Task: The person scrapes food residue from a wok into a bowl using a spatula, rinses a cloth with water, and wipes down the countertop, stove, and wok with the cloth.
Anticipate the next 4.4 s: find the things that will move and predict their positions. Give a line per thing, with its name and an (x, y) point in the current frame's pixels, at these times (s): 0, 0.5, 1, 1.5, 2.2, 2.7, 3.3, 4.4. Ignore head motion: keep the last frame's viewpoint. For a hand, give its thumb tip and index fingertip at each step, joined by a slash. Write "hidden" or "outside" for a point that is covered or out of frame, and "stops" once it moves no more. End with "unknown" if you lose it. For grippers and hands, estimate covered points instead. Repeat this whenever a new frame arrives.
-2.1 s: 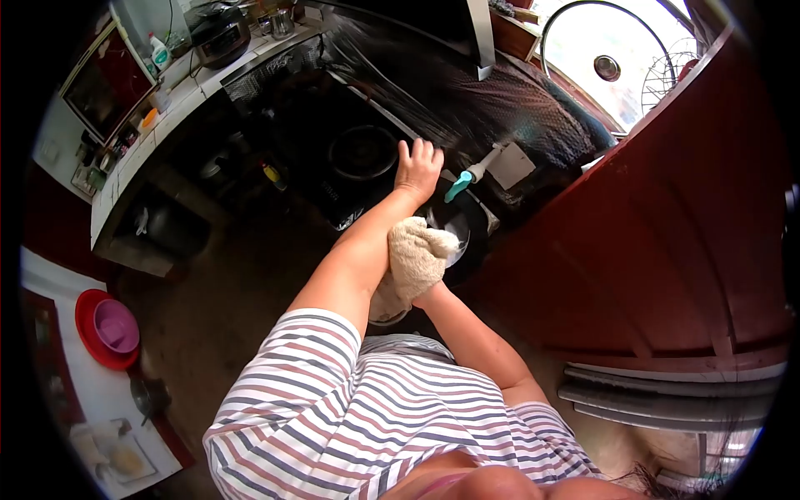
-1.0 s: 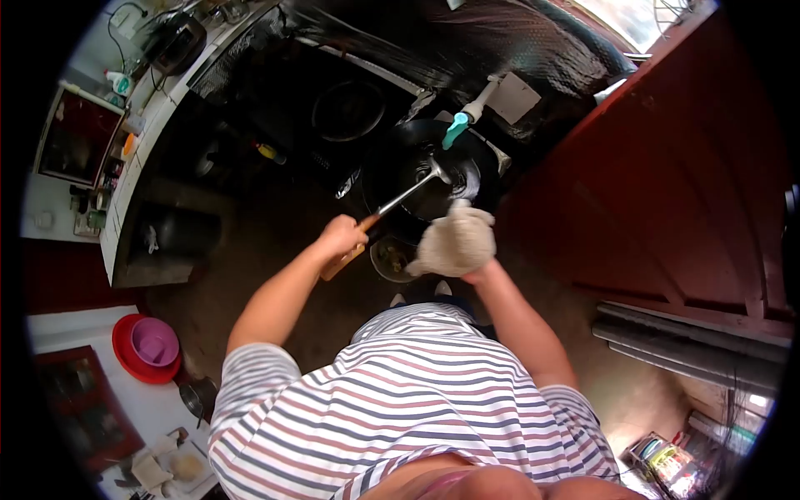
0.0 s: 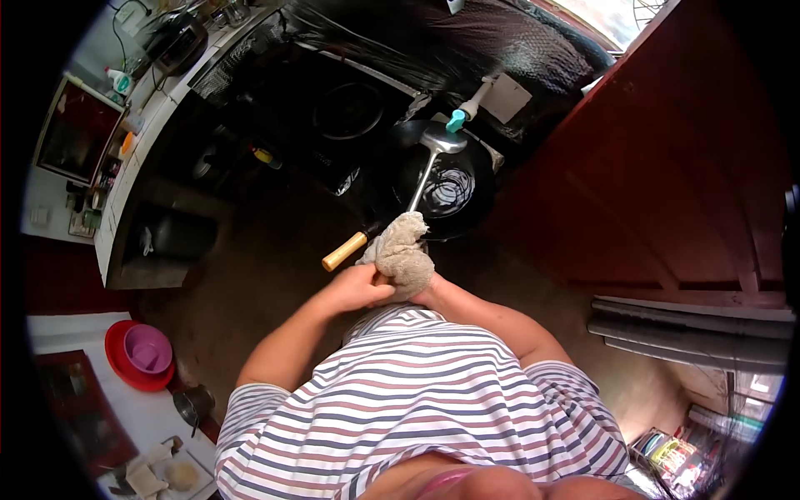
beige cloth: (401, 254) (418, 273) (490, 184) (479, 210) (519, 160) (409, 186) (503, 184) (490, 176)
metal spatula with wooden grip: (420, 190) (405, 171) (422, 188) (421, 201) (370, 210) (377, 229) (311, 244) (268, 187)
black wok with wooden handle: (434, 181) (434, 181) (434, 181) (434, 181) (434, 181) (434, 181) (432, 161) (424, 184)
left hand: (388, 278)/(384, 274) (412, 177)/(412, 189) (405, 211)/(395, 212) (397, 231)/(391, 227) (372, 248)/(377, 263) (384, 256)/(387, 267) (324, 259)/(324, 248) (290, 218)/(292, 207)
right hand: (390, 247)/(381, 254) (399, 285)/(394, 272) (495, 178)/(479, 164) (454, 180)/(448, 172) (525, 140)/(511, 126) (390, 196)/(387, 186) (491, 193)/(492, 175) (484, 169)/(485, 171)

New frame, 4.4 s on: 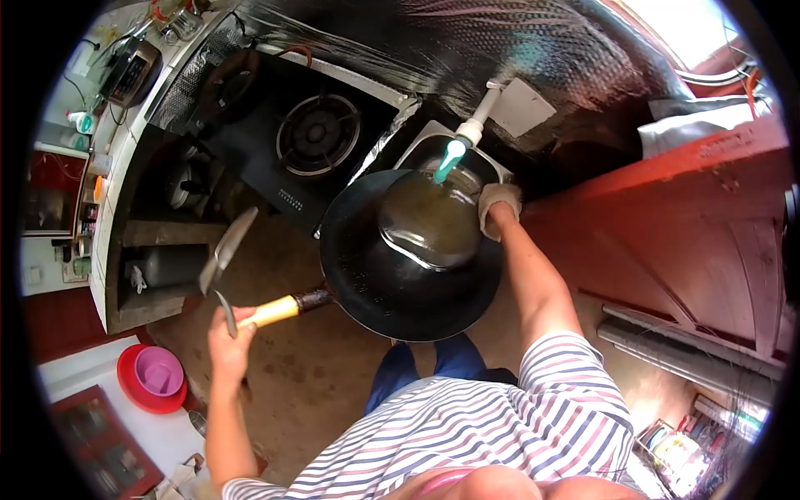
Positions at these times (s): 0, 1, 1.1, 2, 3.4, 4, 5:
beige cloth: (498, 203) (456, 270) (457, 275) (472, 263) (253, 52) (277, 18) (187, 114)
metal spatula with wooden grip: (219, 295) (214, 41) (221, 39) (114, 185) (98, 217) (126, 132) (130, 129)
black wok with wooden handle: (411, 255) (379, 283) (381, 286) (370, 285) (178, 143) (202, 72) (193, 66)
left hand: (252, 328)/(251, 314) (189, 112)/(183, 113) (196, 108)/(189, 109) (134, 231)/(133, 234) (106, 218)/(109, 217) (132, 136)/(134, 136) (134, 137)/(136, 134)
right hand: (490, 195)/(491, 195) (445, 259)/(440, 260) (447, 263)/(443, 264) (482, 257)/(470, 255) (242, 49)/(244, 51) (275, 6)/(283, 6) (182, 126)/(187, 122)

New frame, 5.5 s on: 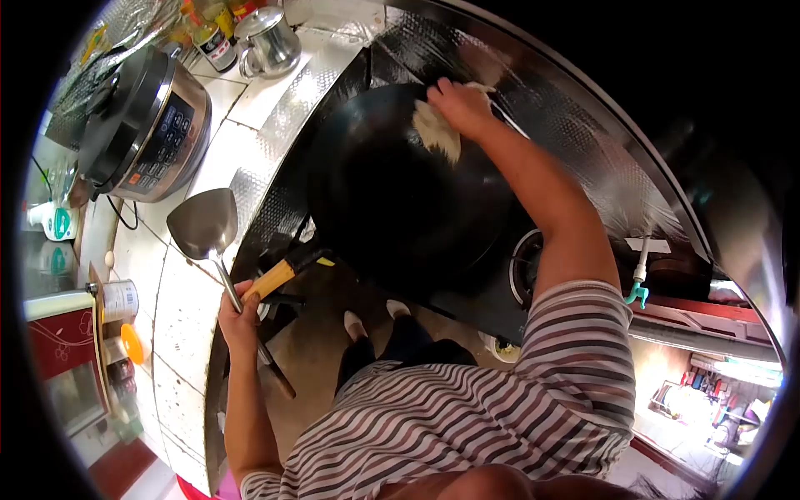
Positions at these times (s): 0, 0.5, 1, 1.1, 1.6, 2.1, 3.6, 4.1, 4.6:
beige cloth: (440, 126) (368, 220) (417, 165) (411, 159) (385, 247) (423, 100) (495, 170) (339, 182) (427, 291)
metal spatula with wooden grip: (228, 282) (228, 281) (231, 284) (231, 283) (228, 282) (228, 282) (230, 284) (230, 286) (281, 208)
black wok with wooden handle: (410, 185) (408, 180) (404, 186) (403, 185) (410, 183) (407, 180) (413, 189) (415, 182) (425, 191)
left hand: (254, 295)/(249, 286) (254, 293)/(249, 286) (256, 296)/(251, 288) (255, 295)/(251, 288) (254, 294)/(250, 287) (255, 296)/(248, 290) (256, 294)/(251, 284) (256, 293)/(251, 283) (276, 242)/(274, 237)
right hand: (447, 110)/(440, 101) (374, 237)/(373, 226) (436, 153)/(455, 135) (413, 162)/(430, 138) (401, 258)/(387, 239) (413, 116)/(410, 91) (492, 188)/(482, 182) (330, 186)/(331, 178) (419, 307)/(418, 298)

